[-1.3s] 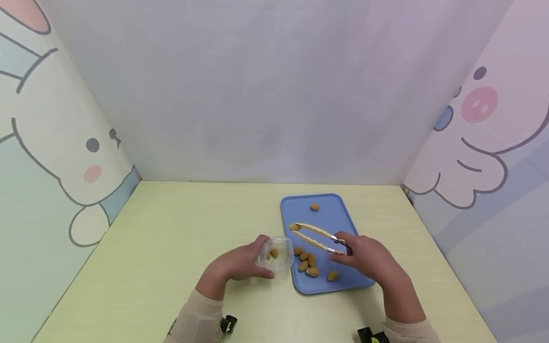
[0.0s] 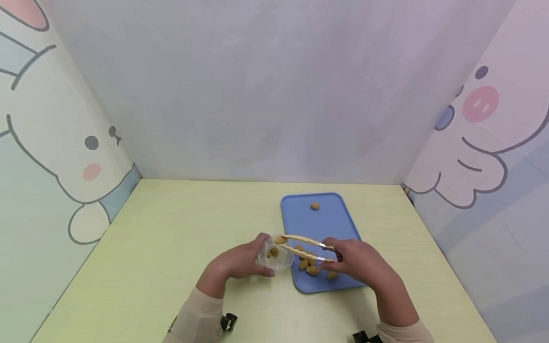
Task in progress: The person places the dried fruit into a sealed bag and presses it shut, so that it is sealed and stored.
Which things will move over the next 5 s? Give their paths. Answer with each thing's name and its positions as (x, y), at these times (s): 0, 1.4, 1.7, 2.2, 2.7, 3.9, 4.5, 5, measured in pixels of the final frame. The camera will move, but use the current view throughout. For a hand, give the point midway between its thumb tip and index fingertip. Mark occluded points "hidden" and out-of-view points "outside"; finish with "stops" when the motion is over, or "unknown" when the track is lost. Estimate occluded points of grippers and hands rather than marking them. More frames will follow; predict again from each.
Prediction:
cream-tipped metal tongs: (313, 250) (326, 242) (334, 239) (343, 240) (355, 250) (364, 278) stops
brown almond: (280, 240) (272, 258) stops
right hand: (323, 265) (333, 258) (342, 255) (354, 257) (368, 265) (381, 292) stops

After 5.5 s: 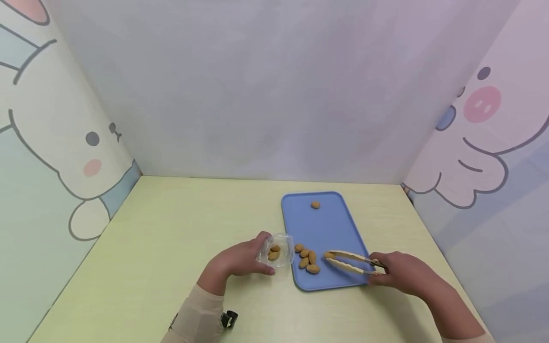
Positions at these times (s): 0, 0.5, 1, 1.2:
cream-tipped metal tongs: (357, 263) (344, 249) (333, 238) (329, 235)
brown almond: (329, 255) (316, 240) (305, 226) (303, 223)
right hand: (372, 279) (358, 266) (342, 253) (339, 250)

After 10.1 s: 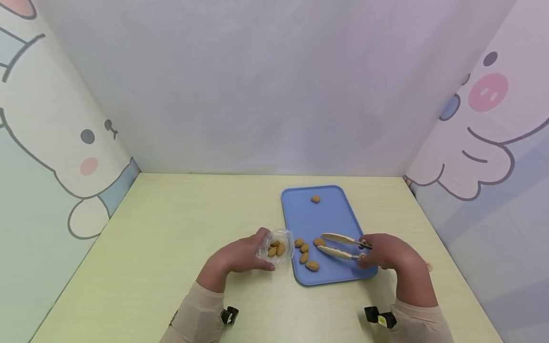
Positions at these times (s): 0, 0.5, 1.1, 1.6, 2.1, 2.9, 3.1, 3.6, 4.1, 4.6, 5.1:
cream-tipped metal tongs: (347, 247) (344, 248) (343, 248) (343, 244) (340, 239) (327, 238) (323, 240) (313, 241) (309, 244) (312, 243) (324, 237)
brown almond: (319, 243) (319, 243) (319, 243) (317, 238) (313, 231) (298, 231) (294, 233) (286, 238) (282, 241) (280, 250) (280, 250)
right hand: (363, 261) (361, 264) (359, 262) (357, 257) (353, 252) (339, 252) (336, 252) (327, 254) (323, 256) (324, 254) (336, 248)

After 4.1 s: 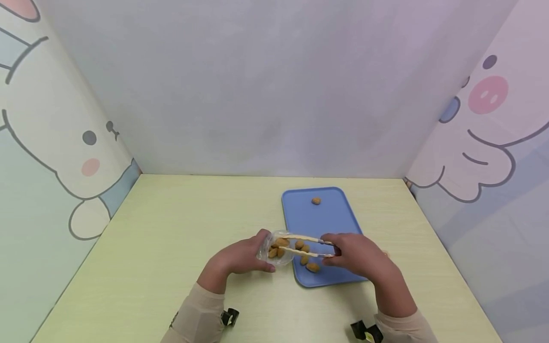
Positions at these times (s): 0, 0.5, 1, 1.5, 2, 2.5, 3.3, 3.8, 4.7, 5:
cream-tipped metal tongs: (310, 246) (312, 245) (324, 238) (332, 238) (335, 244) (334, 254) (341, 243) (340, 255) stops
brown almond: (313, 267) (313, 267) (313, 267) (313, 267) (313, 267) (313, 267) (313, 267) (313, 267) (315, 256) (316, 255)
right hand: (323, 258) (324, 255) (336, 249) (346, 251) (351, 256) (350, 265) (357, 254) (356, 265) stops

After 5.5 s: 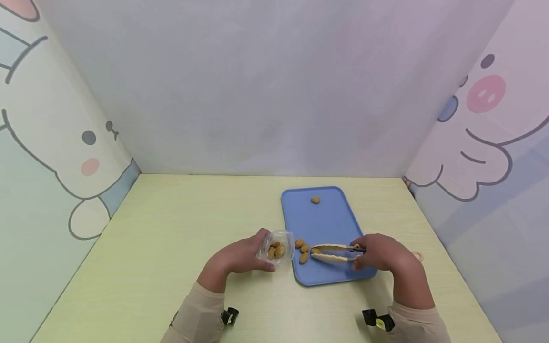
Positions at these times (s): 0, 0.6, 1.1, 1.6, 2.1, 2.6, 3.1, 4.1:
cream-tipped metal tongs: (340, 252) (341, 248) (341, 245) (339, 239) (333, 237) (319, 241) (309, 243) (312, 239)
brown almond: (316, 252) (318, 247) (317, 243) (313, 236) (307, 235) (294, 242) (281, 245) hidden
right hand: (355, 262) (355, 258) (353, 253) (349, 247) (341, 243) (327, 248) (316, 249) (320, 246)

